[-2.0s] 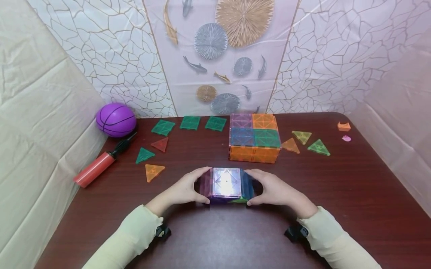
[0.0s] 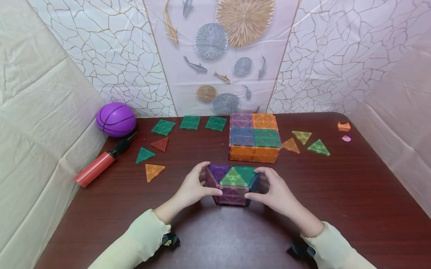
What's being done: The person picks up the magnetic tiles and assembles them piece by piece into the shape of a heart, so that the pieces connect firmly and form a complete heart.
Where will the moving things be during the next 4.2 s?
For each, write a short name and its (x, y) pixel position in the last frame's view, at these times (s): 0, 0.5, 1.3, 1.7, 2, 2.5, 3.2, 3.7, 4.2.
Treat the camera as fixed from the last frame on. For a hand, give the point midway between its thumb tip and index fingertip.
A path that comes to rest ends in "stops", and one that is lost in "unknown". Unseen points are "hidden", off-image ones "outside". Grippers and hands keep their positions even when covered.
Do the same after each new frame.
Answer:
trapezoid magnetic tile block: (233, 185) (243, 176) (254, 167) (254, 163) (255, 163) (254, 161) (253, 156) stops
left hand: (220, 175) (229, 169) (240, 160) (241, 157) (240, 156) (241, 155) (230, 151) (177, 163) (164, 172)
right hand: (253, 183) (265, 173) (276, 164) (276, 160) (278, 158) (275, 154) (287, 148) (315, 137) (314, 142)

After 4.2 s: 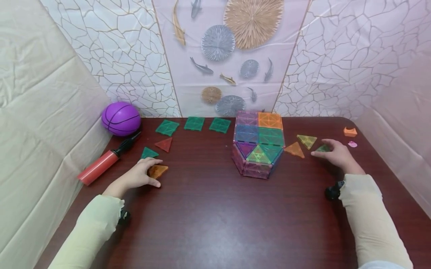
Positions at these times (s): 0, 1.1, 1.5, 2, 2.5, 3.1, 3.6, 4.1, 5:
orange triangle tile: (158, 171) (155, 173) (157, 171) (176, 163) (205, 172) (224, 184) (227, 191) (229, 194) (235, 190)
light green triangle tile: (323, 149) (327, 158) (327, 160) (318, 152) (276, 159) (246, 181) (243, 191) (240, 204) (248, 200)
left hand: (167, 172) (164, 174) (166, 170) (182, 161) (210, 169) (229, 181) (233, 187) (232, 193) (162, 143)
right hand: (319, 146) (324, 156) (325, 156) (319, 145) (277, 152) (246, 174) (242, 185) (238, 194) (246, 192)

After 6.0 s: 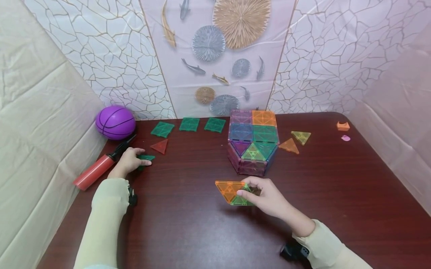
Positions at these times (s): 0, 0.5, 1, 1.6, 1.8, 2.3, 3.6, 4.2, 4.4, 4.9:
orange triangle tile: (228, 189) (229, 187) (226, 183) (218, 180) (217, 179) (216, 181) (216, 190) (216, 191) (219, 194) (215, 191)
light green triangle tile: (242, 198) (241, 197) (238, 193) (230, 190) (229, 190) (227, 191) (230, 191) (227, 190) (232, 196) (228, 196)
dark green triangle tile: (146, 159) (146, 161) (161, 167) (193, 182) (198, 183) (202, 184) (204, 193) (210, 208) (211, 210) (204, 202)
left hand: (154, 156) (153, 160) (173, 163) (202, 178) (206, 179) (209, 180) (213, 193) (211, 189) (213, 191) (209, 185)
right hand: (242, 191) (242, 190) (239, 184) (231, 182) (229, 182) (228, 185) (227, 190) (234, 181) (232, 186) (227, 188)

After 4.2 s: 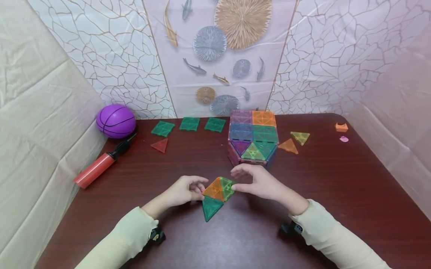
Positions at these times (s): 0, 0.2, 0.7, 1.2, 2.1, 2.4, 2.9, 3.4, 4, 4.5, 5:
orange triangle tile: (215, 190) (219, 193) (215, 190) (201, 179) (200, 178) (204, 178) stops
light green triangle tile: (227, 189) (232, 196) (228, 195) (213, 182) (213, 179) (217, 179) stops
dark green triangle tile: (210, 207) (211, 209) (204, 201) (192, 184) stops
left hand: (211, 188) (213, 190) (209, 184) (202, 178) (203, 179) (199, 169) (176, 138) (162, 138) (167, 144) (167, 149) (167, 151)
right hand: (235, 180) (232, 185) (227, 187) (214, 177) (213, 177) (218, 168) (259, 130) (296, 121) (304, 137) (305, 143) (307, 142)

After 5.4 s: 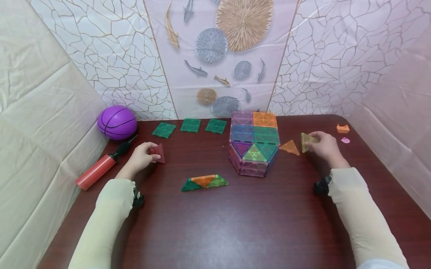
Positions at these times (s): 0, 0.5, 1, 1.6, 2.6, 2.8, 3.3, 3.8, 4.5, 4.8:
red triangle tile: (158, 153) (175, 152) (206, 176) (217, 185) (212, 199) (206, 198) (200, 199) (198, 200) (201, 200) (203, 197)
yellow triangle tile: (307, 141) (284, 136) (246, 165) (233, 181) (227, 188) (220, 187) (213, 190) (212, 191) (215, 189) (216, 186)
left hand: (164, 152) (181, 151) (213, 174) (225, 185) (222, 191) (216, 190) (210, 191) (209, 192) (211, 191) (212, 188)
right hand: (310, 139) (286, 132) (247, 162) (235, 178) (259, 162) (280, 142) (294, 138) (291, 146) (296, 144) (286, 144)

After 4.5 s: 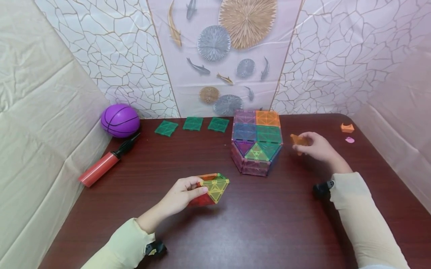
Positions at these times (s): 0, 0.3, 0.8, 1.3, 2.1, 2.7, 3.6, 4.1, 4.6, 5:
trapezoid magnetic tile block: (255, 158) (255, 158) (255, 158) (255, 158) (255, 158) (255, 158) (255, 158) (255, 158) (255, 159) (264, 160)
red triangle tile: (203, 199) (205, 196) (214, 194) (217, 196) (200, 199) (198, 199) (196, 205) stops
yellow triangle tile: (216, 188) (217, 185) (224, 179) (228, 182) (213, 196) stops
orange triangle tile: (299, 142) (291, 143) (249, 178) (246, 182) (227, 196) (225, 195) (225, 203) stops
left hand: (213, 190) (214, 187) (221, 184) (224, 186) (212, 199) (209, 200) (210, 180) (232, 137) (240, 142) (249, 144)
right hand: (299, 143) (289, 143) (246, 178) (241, 183) (223, 199) (220, 200) (251, 135) (259, 135) (268, 133) (283, 135)

